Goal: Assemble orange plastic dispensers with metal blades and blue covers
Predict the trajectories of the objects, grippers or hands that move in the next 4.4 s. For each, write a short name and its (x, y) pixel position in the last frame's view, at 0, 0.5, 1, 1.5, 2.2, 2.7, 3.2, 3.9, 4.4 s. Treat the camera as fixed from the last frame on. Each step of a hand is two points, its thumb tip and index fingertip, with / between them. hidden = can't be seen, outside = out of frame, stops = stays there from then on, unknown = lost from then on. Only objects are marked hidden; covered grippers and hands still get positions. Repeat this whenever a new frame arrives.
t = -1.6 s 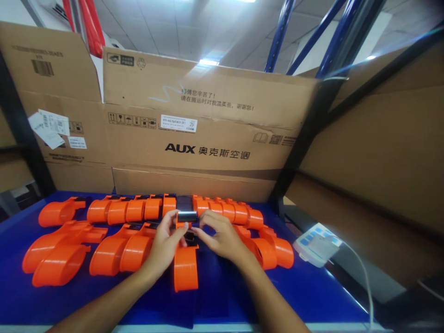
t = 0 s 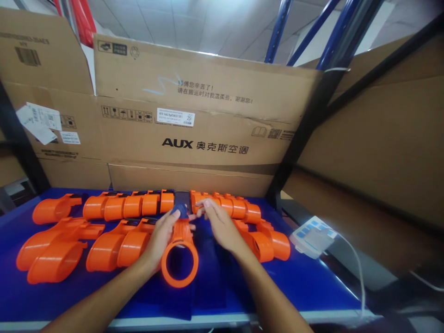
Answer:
orange plastic tape dispenser: (180, 253) (190, 250) (199, 272) (191, 251) (198, 232) (199, 230) (195, 229) (179, 217) (178, 218)
small blue plastic cover: (180, 211) (181, 211) (193, 224) (179, 210) (174, 212) (174, 213) (174, 214) hidden hidden
blue plastic cover strip: hidden (210, 250) (213, 234) (199, 215) (198, 205) (198, 211) (198, 214) (192, 219) (191, 219)
left hand: (182, 211)/(189, 208) (183, 212)/(185, 208) (194, 228)/(200, 223) (180, 212)/(187, 207) (178, 214)/(176, 204) (179, 215)/(174, 204) (177, 215)/(171, 199) (180, 212)/(169, 199) (180, 212)/(170, 201)
right hand: (203, 203)/(200, 210) (216, 238)/(212, 238) (215, 216)/(214, 213) (203, 206)/(199, 196) (203, 208)/(200, 198) (198, 216)/(196, 204) (195, 220)/(195, 203) (191, 230)/(189, 203) (191, 230)/(189, 202)

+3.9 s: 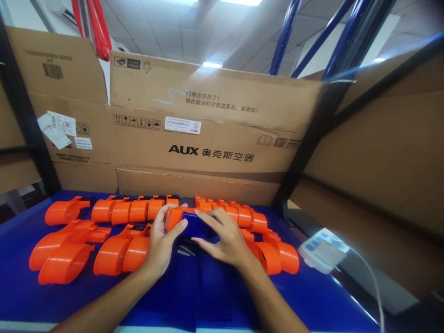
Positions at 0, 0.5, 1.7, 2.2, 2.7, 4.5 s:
orange plastic tape dispenser: (185, 224) (183, 225) (201, 228) (135, 192) (88, 201) (90, 208)
orange plastic tape dispenser: (66, 264) (66, 264) (66, 264) (66, 264) (66, 264) (102, 242)
blue plastic cover strip: (198, 227) (196, 227) (206, 194) (154, 178) (103, 194) hidden
left hand: (186, 219)/(175, 205) (185, 219)/(175, 207) (198, 247)/(202, 217) (131, 206)/(136, 178) (81, 204)/(92, 188) (94, 255)/(115, 223)
right hand: (196, 237)/(195, 210) (196, 238)/(195, 209) (216, 213)/(203, 214) (230, 207)/(199, 221) (229, 209)/(200, 225) (209, 213)/(193, 224)

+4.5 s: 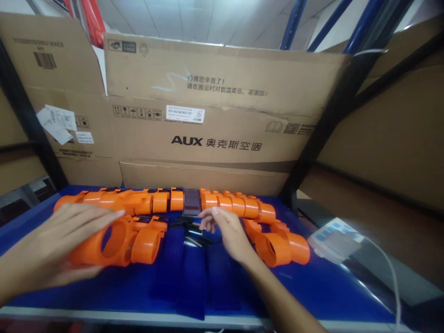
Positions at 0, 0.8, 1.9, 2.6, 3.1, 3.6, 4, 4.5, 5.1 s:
orange plastic tape dispenser: (108, 236) (195, 247) (176, 248) (176, 251) (177, 251) (177, 251) (177, 251) (183, 251) (184, 250)
thin metal blade: hidden hidden hidden hidden hidden (198, 236) (207, 231) (209, 208) (209, 206)
left hand: (102, 248)/(120, 217) (201, 209)/(201, 210) (180, 208)/(179, 229) (182, 208)/(181, 225) (182, 208)/(180, 223) (182, 207)/(181, 222) (181, 208)/(186, 216) (184, 212)/(184, 206) (183, 211)/(184, 206)
right hand: (216, 205)/(199, 217) (217, 200)/(214, 220) (200, 239)/(200, 236) (199, 244)/(200, 238) (198, 235)/(202, 234) (198, 234)/(207, 234) (203, 217)/(210, 221) (210, 206)/(213, 200) (210, 208)/(209, 205)

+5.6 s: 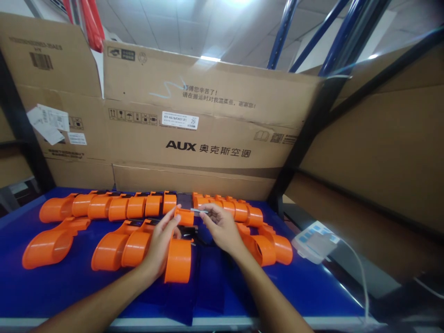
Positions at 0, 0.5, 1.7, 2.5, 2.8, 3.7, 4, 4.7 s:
thin metal blade: (198, 211) (194, 204) (183, 206) (183, 206) (185, 207) hidden hidden hidden
shiny black metal clip: hidden hidden hidden (196, 230) (206, 210) (187, 214) stops
left hand: (179, 215)/(178, 207) (173, 211)/(171, 205) (179, 213)/(174, 205) (177, 212)/(175, 205) (180, 214)/(178, 206) (187, 224)/(185, 211) (184, 221)/(182, 218) (185, 220)/(184, 218)
right hand: (200, 213)/(198, 209) (204, 207)/(203, 208) (200, 222)/(200, 225) (200, 225)/(203, 227) (203, 212)/(201, 206) (201, 216)/(197, 205) (207, 220)/(205, 221) (205, 224)/(202, 226)

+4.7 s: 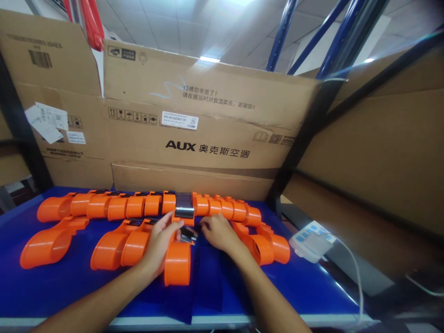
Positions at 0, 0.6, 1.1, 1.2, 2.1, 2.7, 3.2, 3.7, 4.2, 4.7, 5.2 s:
orange plastic tape dispenser: (178, 255) (178, 257) (180, 257) (180, 257) (182, 256) (182, 257) (181, 266) (183, 272) (175, 263) (178, 266) (181, 269)
small blue plastic cover: hidden (203, 228) (200, 212) (200, 211) (199, 221) (195, 222) (198, 222) (187, 221) (175, 214) (179, 217) (184, 221)
blue plastic cover strip: hidden hidden hidden hidden hidden hidden hidden hidden (209, 259) (210, 252) (208, 237)
left hand: (185, 219)/(183, 218) (186, 219)/(184, 213) (187, 220)/(184, 213) (186, 219)/(183, 212) (185, 219)/(182, 212) (187, 220)/(184, 212) (191, 222)/(185, 206) (189, 224)/(193, 212) (174, 211)/(188, 210) unknown
right hand: (204, 224)/(201, 226) (203, 230)/(206, 225) (198, 214)/(198, 217) (197, 214)/(195, 218) (194, 222)/(198, 225) (193, 225)/(199, 229) (202, 214)/(198, 205) (191, 220)/(196, 216) (207, 230)/(210, 229) (212, 232)/(210, 232) (207, 207)/(212, 209)

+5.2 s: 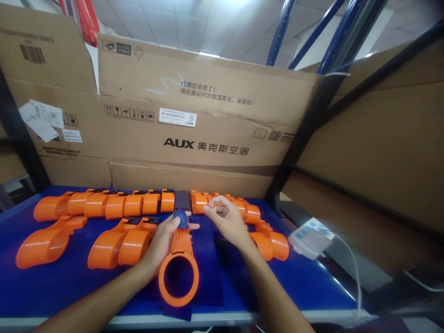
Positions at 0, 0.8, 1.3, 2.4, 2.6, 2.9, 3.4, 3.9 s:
orange plastic tape dispenser: (179, 267) (187, 247) (196, 231) (179, 218) (179, 218) (178, 220) (177, 221) (196, 224)
small blue plastic cover: (182, 219) (174, 211) (174, 215) hidden hidden hidden hidden hidden
blue plastic cover strip: (207, 236) (197, 209) (197, 214) (192, 220) (192, 220) (191, 221) (191, 222) (201, 191)
left hand: (180, 215)/(189, 212) (175, 211)/(178, 202) (178, 217)/(173, 203) (178, 216)/(171, 198) (180, 215)/(169, 199) (179, 216)/(169, 202) (179, 216)/(168, 203) (200, 255)/(192, 209)
right hand: (205, 206)/(210, 207) (199, 214)/(196, 199) (196, 219)/(193, 204) (190, 231)/(191, 204) (190, 232)/(192, 204) (189, 233)/(191, 205) (189, 234)/(190, 206) (208, 206)/(201, 206)

